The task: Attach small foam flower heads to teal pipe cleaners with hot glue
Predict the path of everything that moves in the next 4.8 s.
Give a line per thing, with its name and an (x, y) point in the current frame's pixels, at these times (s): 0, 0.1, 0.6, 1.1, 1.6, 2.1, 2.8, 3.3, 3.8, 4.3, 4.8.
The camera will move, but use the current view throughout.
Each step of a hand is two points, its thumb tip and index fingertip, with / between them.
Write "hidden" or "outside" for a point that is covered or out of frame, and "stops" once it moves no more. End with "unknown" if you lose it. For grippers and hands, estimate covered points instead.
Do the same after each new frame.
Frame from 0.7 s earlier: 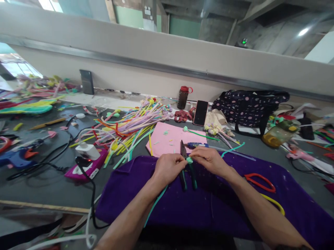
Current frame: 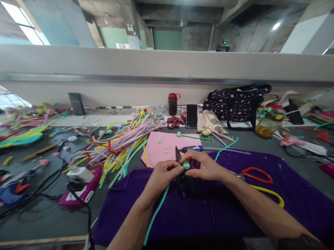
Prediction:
teal pipe cleaner with green flower head: (164, 197) (163, 198) (164, 197) (166, 196) (166, 201) (167, 200) (173, 198) (175, 199) (177, 199) (189, 196) (188, 195)
left hand: (183, 169)/(182, 174) (184, 169)/(182, 173) (182, 166)/(182, 170) (180, 165)/(181, 170) (178, 163)/(181, 171) (177, 162)/(180, 169) (177, 162)/(181, 167) (180, 163)/(183, 167) (177, 161)/(181, 165) stops
right hand: (188, 176)/(182, 165) (188, 175)/(183, 166) (187, 173)/(180, 153) (186, 170)/(181, 155) (187, 159)/(183, 154) (184, 162)/(182, 155) (185, 160)/(183, 159) (186, 158)/(187, 161) (177, 174)/(177, 177) (178, 172)/(180, 177) (179, 172)/(180, 176)

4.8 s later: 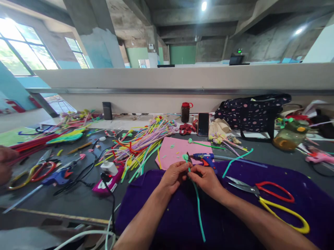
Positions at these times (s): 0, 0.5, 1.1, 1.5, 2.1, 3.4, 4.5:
teal pipe cleaner with green flower head: (198, 197) (178, 187) (160, 173) (167, 176) (183, 181) (185, 184) (182, 183)
small green foam petal: hidden hidden (171, 148) hidden hidden (187, 162) (185, 160)
left hand: (189, 165)/(190, 167) (175, 158)/(175, 162) (150, 153)/(151, 153) (156, 152)/(158, 155) (178, 157)/(178, 163) (184, 162)/(183, 167) (183, 161)/(182, 168)
right hand: (190, 174)/(190, 178) (195, 169)/(197, 174) (173, 153)/(171, 154) (163, 156)/(164, 155) (186, 162)/(184, 159) (189, 161)/(190, 164) (188, 160)/(186, 157)

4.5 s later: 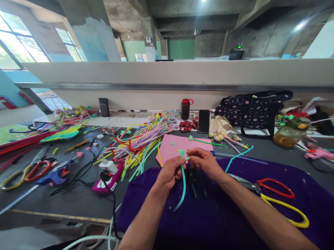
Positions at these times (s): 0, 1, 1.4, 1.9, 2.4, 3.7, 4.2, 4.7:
teal pipe cleaner with green flower head: (184, 181) (185, 197) (187, 191) (190, 190) (187, 185) (189, 184) (191, 189) (189, 188)
right hand: (191, 158)/(188, 155) (193, 159)/(194, 161) (192, 161)/(193, 163) (192, 159)/(191, 160) (204, 147)/(202, 151) (211, 160)/(211, 154) (206, 172)/(203, 166) (203, 174)/(201, 164)

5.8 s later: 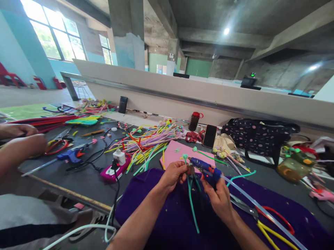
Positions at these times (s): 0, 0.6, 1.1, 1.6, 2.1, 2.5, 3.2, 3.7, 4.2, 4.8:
teal pipe cleaner with green flower head: (190, 194) (189, 193) (189, 193) (188, 193) (188, 193) (187, 193) (187, 195) (186, 195) (185, 195) (176, 203)
blue hot glue gun: (208, 169) (208, 170) (206, 170) (205, 170) (206, 171) (208, 170) (211, 166) (211, 170) (212, 176) (212, 176)
left hand: (190, 165)/(189, 171) (190, 165)/(189, 171) (188, 164)/(187, 172) (189, 165)/(187, 172) (189, 165)/(187, 172) (188, 164)/(187, 172) (189, 166)/(188, 173) (193, 170)/(190, 178) (192, 169)/(194, 176) (195, 179)/(197, 188)
right hand: (206, 182)/(206, 175) (206, 183)/(206, 174) (205, 183)/(206, 170) (205, 183)/(206, 171) (205, 183)/(205, 173) (206, 183)/(206, 174) (212, 167)/(212, 170) (197, 172)/(194, 171) (202, 168)/(201, 169) (202, 171)/(201, 172)

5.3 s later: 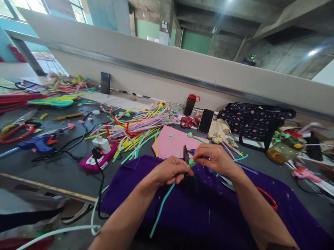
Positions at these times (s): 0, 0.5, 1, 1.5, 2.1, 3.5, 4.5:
teal pipe cleaner with green flower head: (167, 195) (167, 195) (167, 195) (170, 193) (171, 192) (181, 187) (179, 187)
left hand: (190, 168)/(193, 177) (190, 169)/(193, 178) (191, 165)/(193, 177) (189, 163)/(192, 174) (187, 160)/(190, 172) (185, 155)/(186, 164) (185, 155)/(187, 160)
right hand: (198, 160)/(194, 163) (196, 162)/(193, 165) (196, 162)/(192, 165) (200, 156)/(192, 155) (195, 167)/(187, 150) (192, 158)/(186, 147) (193, 151)/(188, 148)

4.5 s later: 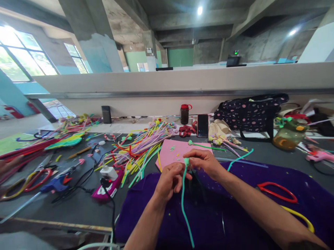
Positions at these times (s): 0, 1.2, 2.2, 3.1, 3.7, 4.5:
teal pipe cleaner with green flower head: (183, 200) (178, 202) (175, 199) (177, 201) (176, 203) (172, 200)
left hand: (183, 166)/(188, 170) (185, 168)/(186, 176) (176, 162)/(179, 166) (188, 170)/(186, 172) (189, 173)/(187, 175) (181, 164)/(179, 168)
right hand: (189, 161)/(184, 159) (187, 171)/(181, 161) (189, 161)/(185, 159) (188, 170)/(184, 164) (188, 174)/(186, 169) (234, 169)/(231, 170)

